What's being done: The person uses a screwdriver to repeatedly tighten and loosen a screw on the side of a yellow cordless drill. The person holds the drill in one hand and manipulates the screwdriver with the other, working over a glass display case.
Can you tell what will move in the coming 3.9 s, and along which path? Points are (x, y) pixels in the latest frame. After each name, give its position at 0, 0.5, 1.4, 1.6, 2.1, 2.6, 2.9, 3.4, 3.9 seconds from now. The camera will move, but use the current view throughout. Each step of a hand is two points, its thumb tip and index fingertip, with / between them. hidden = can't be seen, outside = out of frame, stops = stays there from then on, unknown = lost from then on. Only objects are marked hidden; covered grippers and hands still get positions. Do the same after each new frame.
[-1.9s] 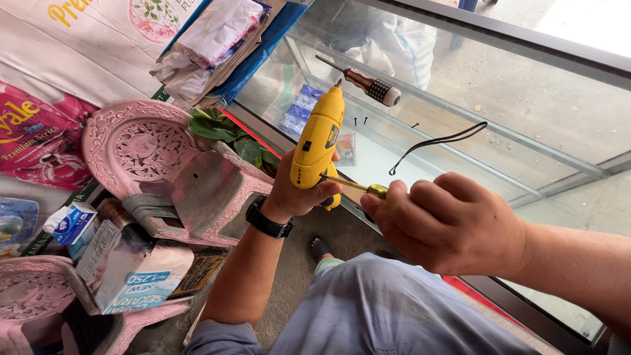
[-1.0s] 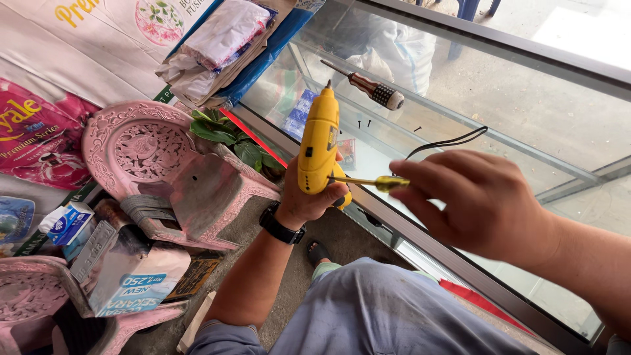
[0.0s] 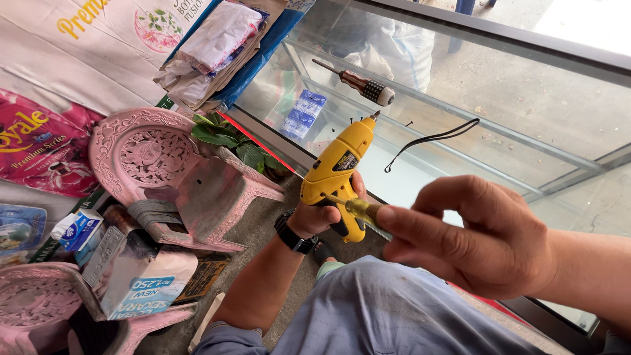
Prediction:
yellow cordless drill: (336, 171) (340, 173) (326, 167) (326, 167) (310, 173) (315, 172) (316, 169) (316, 169) (320, 165)
yellow-handled screwdriver: (361, 209) (373, 201) (369, 202) (369, 203) (377, 205) (373, 200) (369, 207) (373, 194) (375, 207)
left hand: (335, 219)/(358, 184) (332, 216)/(364, 185) (334, 216)/(346, 178) (333, 219)/(345, 181) (302, 223)/(330, 184) (312, 227)/(336, 186) (312, 225)/(338, 183) (312, 225)/(338, 184) (325, 218)/(341, 179)
right hand: (387, 254)/(376, 211) (392, 234)/(388, 214) (393, 230)/(383, 210) (394, 258)/(392, 211) (398, 220)/(400, 200) (391, 220)/(395, 200) (393, 239)/(382, 219) (394, 228)/(394, 200) (391, 235)/(388, 214)

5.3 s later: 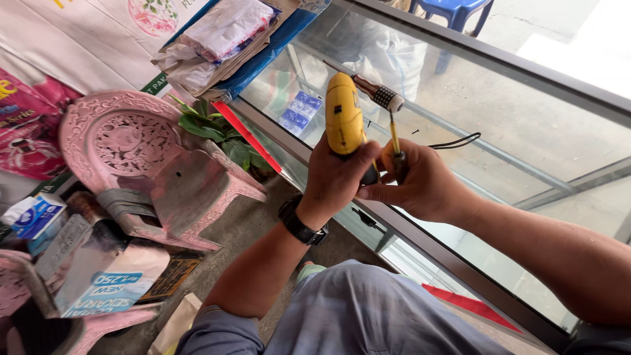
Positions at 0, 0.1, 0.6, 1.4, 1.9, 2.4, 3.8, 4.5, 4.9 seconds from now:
yellow cordless drill: (345, 120) (353, 125) (357, 123) (366, 105) (367, 104) (359, 113) (365, 122) (399, 134) (375, 110)
yellow-handled screwdriver: (397, 152) (403, 152) (412, 146) (433, 112) (434, 112) (421, 133) (429, 138) (437, 143) (451, 105)
left hand: (374, 148)/(363, 135) (388, 173)/(368, 144) (385, 176)/(373, 140) (393, 144)/(390, 123) (387, 146)/(390, 101) (380, 165)/(383, 137) (379, 159)/(368, 105) (380, 129)/(390, 111) (358, 115)/(358, 93)
right hand: (365, 194)/(373, 176) (374, 190)/(380, 169) (385, 187)/(405, 172) (409, 154)/(426, 145) (408, 156)/(427, 146) (392, 173)/(420, 163) (383, 170)/(410, 154) (400, 147)/(401, 127) (429, 114)/(456, 116)

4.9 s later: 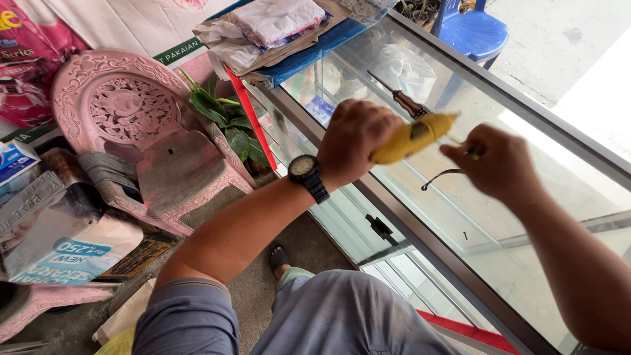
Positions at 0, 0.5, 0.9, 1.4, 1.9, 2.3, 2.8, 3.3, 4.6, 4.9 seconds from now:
yellow cordless drill: (409, 138) (367, 116) (403, 121) (418, 131) (421, 133) (420, 134) (426, 125) (414, 139) (356, 122) (355, 128)
yellow-handled screwdriver: (467, 149) (461, 155) hidden hidden hidden hidden hidden (471, 153) (443, 171) (418, 174)
left hand: (390, 139)/(398, 119) (356, 124)/(376, 111) (399, 158)/(406, 124) (418, 168)/(418, 130) (424, 171)/(420, 128) (425, 171)/(425, 144) (421, 182)/(420, 127) (427, 205)/(427, 131) (382, 156)/(359, 114) (388, 166)/(355, 118)
right hand: (447, 152)/(469, 160) (451, 159)/(468, 157) (416, 177)/(418, 143) (416, 179)/(416, 152) (423, 180)/(414, 150) (426, 183)/(416, 155) (418, 187)/(423, 146) (405, 193)/(411, 159) (440, 181)/(426, 167) (417, 190)/(404, 169)

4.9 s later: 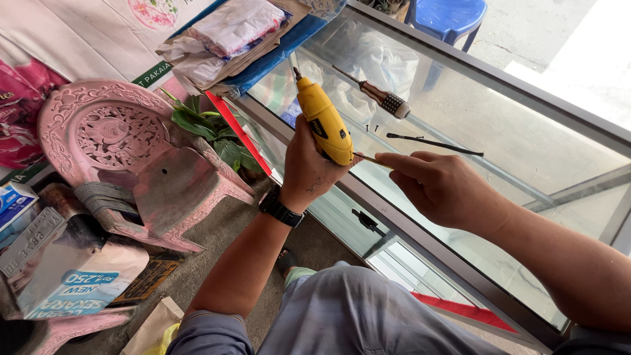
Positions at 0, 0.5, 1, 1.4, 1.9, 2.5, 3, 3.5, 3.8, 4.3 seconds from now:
yellow cordless drill: (324, 122) (322, 142) (322, 145) (323, 147) (322, 147) (323, 145) (320, 146) (323, 148) (325, 148) (332, 143)
yellow-handled screwdriver: (386, 164) (382, 171) (376, 177) (377, 179) (376, 178) (377, 177) (377, 180) (377, 179) (379, 177) (385, 176)
left hand: (363, 157)/(323, 112) (361, 187)/(323, 134) (359, 187)/(324, 133) (357, 182)/(323, 135) (356, 182)/(325, 136) (358, 179)/(325, 136) (358, 181)/(322, 135) (359, 180)/(326, 136) (360, 178)/(324, 140) (363, 172)/(325, 137)
right hand: (390, 179)/(375, 159) (386, 186)/(371, 167) (384, 195)/(364, 170) (384, 200)/(364, 170) (383, 196)/(365, 170) (384, 195)/(367, 169) (382, 197)/(367, 172) (383, 196)/(365, 171) (383, 195)/(367, 168) (395, 192)/(379, 161)

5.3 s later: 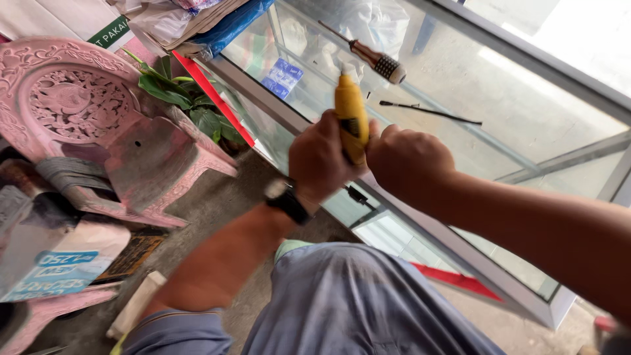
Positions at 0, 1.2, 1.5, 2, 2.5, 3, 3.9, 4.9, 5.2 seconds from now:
yellow cordless drill: (351, 120) (337, 111) (348, 97) (310, 96) (262, 102) (250, 78) (267, 82) (289, 88) (289, 85)
small black screw: hidden hidden hidden hidden hidden (406, 182) (406, 182) (425, 190) (379, 177)
left hand: (369, 152)/(340, 116) (304, 137)/(353, 79) (355, 148)/(360, 96) (319, 150)/(325, 108) (257, 142)/(273, 124) (250, 126)/(268, 100) (251, 111)/(278, 74) (287, 122)/(306, 93) (274, 104)/(308, 89)
right hand: (382, 146)/(376, 116) (385, 182)/(391, 113) (358, 174)/(362, 125) (322, 164)/(322, 133) (275, 153)/(277, 136) (256, 141)/(259, 116) (283, 135)/(282, 119) (441, 204)/(448, 199) (436, 198)/(442, 197)

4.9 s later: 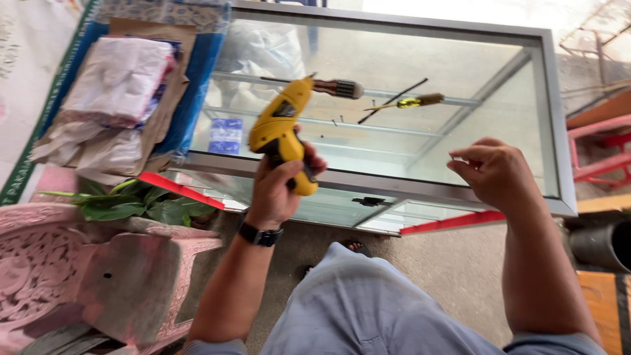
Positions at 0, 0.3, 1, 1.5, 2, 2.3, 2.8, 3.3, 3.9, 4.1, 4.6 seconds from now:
yellow cordless drill: (282, 130) (284, 128) (251, 146) (234, 155) (245, 155) (243, 155) (238, 161) (260, 161) (266, 165) (269, 168) (274, 182)
small black screw: (453, 159) (419, 167) (309, 193) (287, 211) (290, 209) (306, 191) (305, 197) (304, 204) (290, 204) (291, 202) (302, 175)
left hand: (298, 162)/(296, 128) (283, 152)/(299, 124) (268, 192)/(268, 136) (251, 202)/(254, 147) (274, 189)/(261, 147) (274, 189)/(258, 147) (238, 179)/(247, 147) (264, 179)/(265, 147) (292, 200)/(278, 159) (293, 208)/(283, 162) (287, 234)/(290, 180)
right hand: (451, 164)/(453, 157) (446, 161)/(449, 158) (331, 187)/(325, 179) (309, 211)/(307, 200) (313, 205)/(311, 196) (328, 182)/(327, 174) (348, 185)/(346, 181) (322, 202)/(321, 193) (313, 193)/(313, 187) (316, 192)/(316, 185) (327, 169)/(333, 161)

